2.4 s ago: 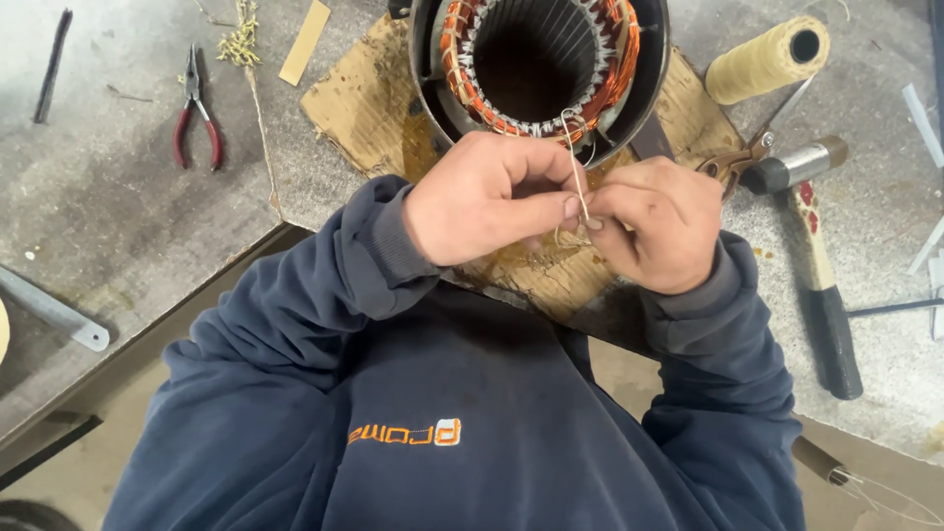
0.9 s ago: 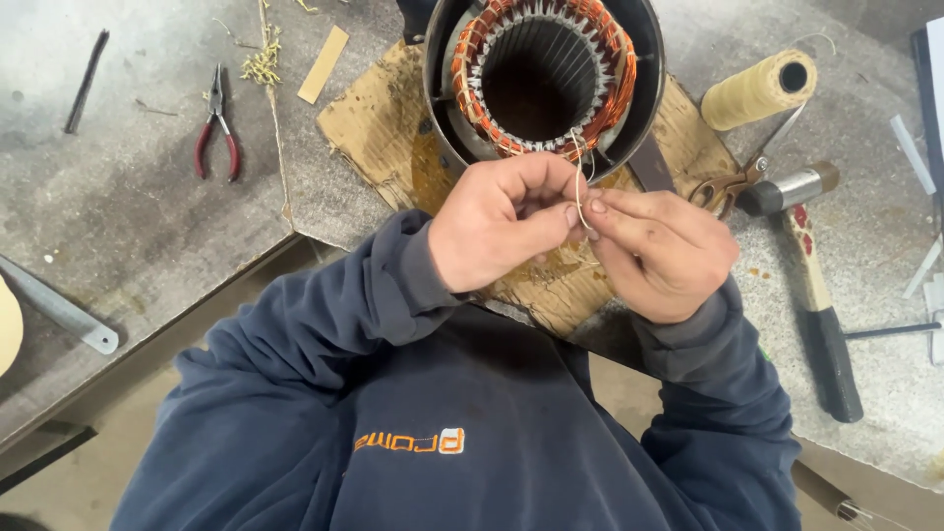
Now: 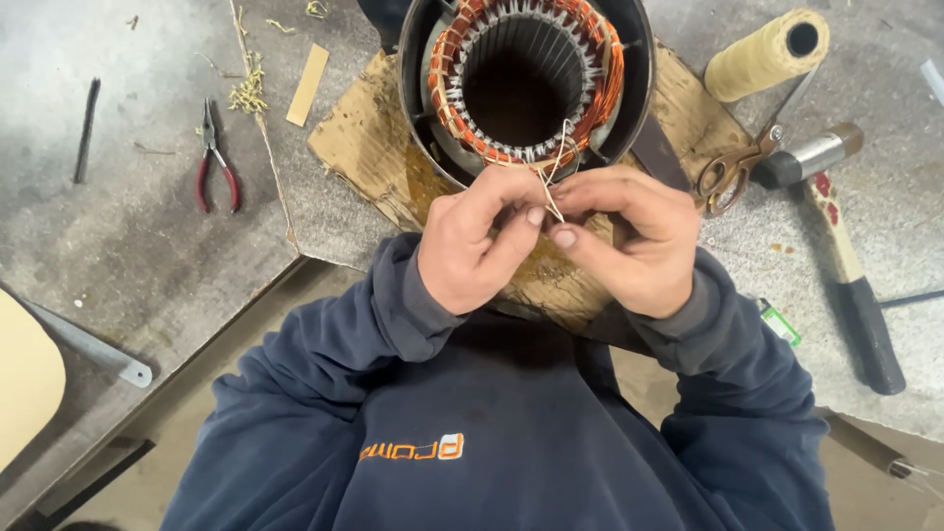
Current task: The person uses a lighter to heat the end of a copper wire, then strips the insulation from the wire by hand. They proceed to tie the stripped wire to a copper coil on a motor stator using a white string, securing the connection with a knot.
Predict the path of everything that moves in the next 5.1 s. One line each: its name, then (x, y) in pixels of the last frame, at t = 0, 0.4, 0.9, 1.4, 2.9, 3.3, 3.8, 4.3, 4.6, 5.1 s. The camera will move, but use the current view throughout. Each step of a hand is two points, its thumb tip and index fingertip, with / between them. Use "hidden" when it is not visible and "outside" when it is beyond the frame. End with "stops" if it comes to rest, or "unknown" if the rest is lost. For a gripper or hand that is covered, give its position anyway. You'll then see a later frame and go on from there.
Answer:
white lacing string: (550, 189) (548, 189) (548, 192) (546, 195) (562, 200) (556, 208) (561, 209) (552, 204) (537, 202) (559, 215)
left hand: (537, 211)/(540, 195) (545, 216)/(542, 202) (536, 214)/(551, 205) (532, 229)/(532, 222) (547, 233)/(551, 212) (553, 243)/(553, 233) (554, 249)/(554, 233) (549, 245)/(560, 226) (529, 242)/(547, 220) (527, 274)/(554, 179)
right hand: (561, 229)/(567, 204) (558, 224)/(571, 209) (562, 221)/(571, 210) (560, 225)/(569, 213) (588, 223)/(590, 210) (593, 223)/(590, 214) (604, 214)/(604, 205) (585, 223)/(585, 212) (561, 238)/(562, 217) (547, 256)/(534, 236)

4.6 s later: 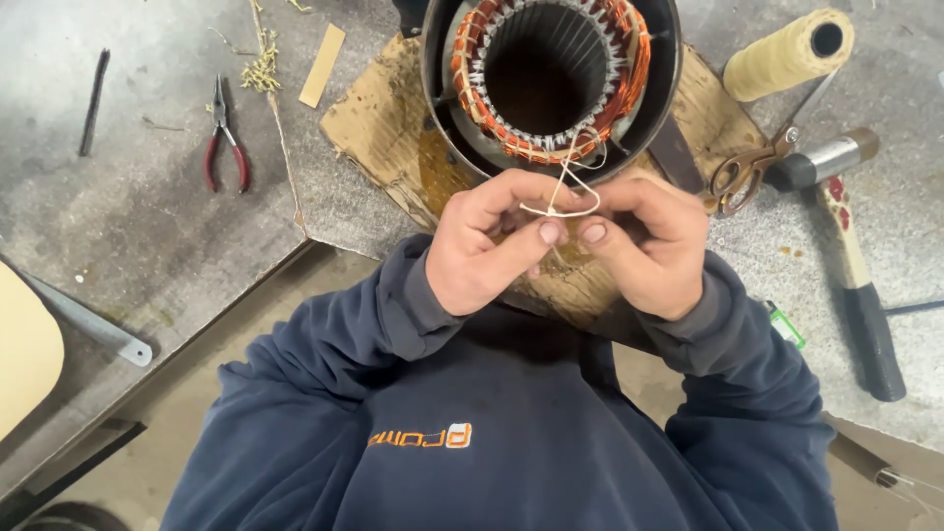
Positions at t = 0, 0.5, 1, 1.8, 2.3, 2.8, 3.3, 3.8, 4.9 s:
white lacing string: (563, 186) (586, 200) (600, 201) (643, 222) (635, 242) (662, 232) (671, 234) (681, 226) (683, 245)
left hand: (554, 227)/(574, 204) (550, 260)/(584, 161) (566, 270)/(593, 151) (640, 219)/(644, 200) (635, 214)/(659, 205) (638, 234)/(678, 204) (653, 243)/(664, 226) (653, 235)/(662, 221) (656, 250)/(659, 229)
right hand: (586, 225)/(588, 203) (571, 242)/(559, 221) (605, 222)/(590, 221) (642, 234)/(656, 226) (628, 253)/(637, 258) (651, 254)/(658, 242) (677, 236)/(703, 228) (651, 251)/(664, 253) (647, 255)/(681, 239)

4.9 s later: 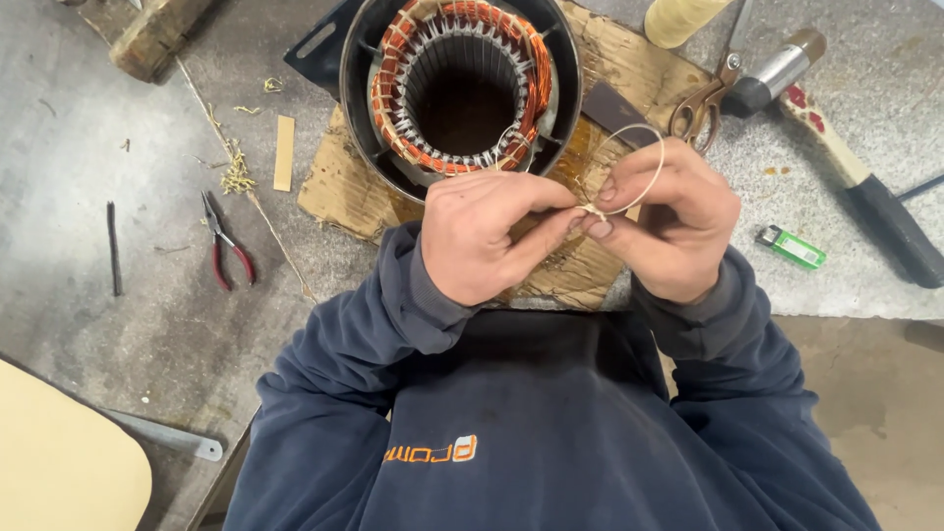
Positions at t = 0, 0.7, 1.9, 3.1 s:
left hand: (579, 218)/(567, 200) (577, 230)/(571, 210) (570, 226)/(593, 161) (563, 223)/(590, 163)
right hand: (589, 221)/(609, 194) (592, 217)/(605, 203) (592, 230)/(594, 212) (594, 218)/(581, 199)

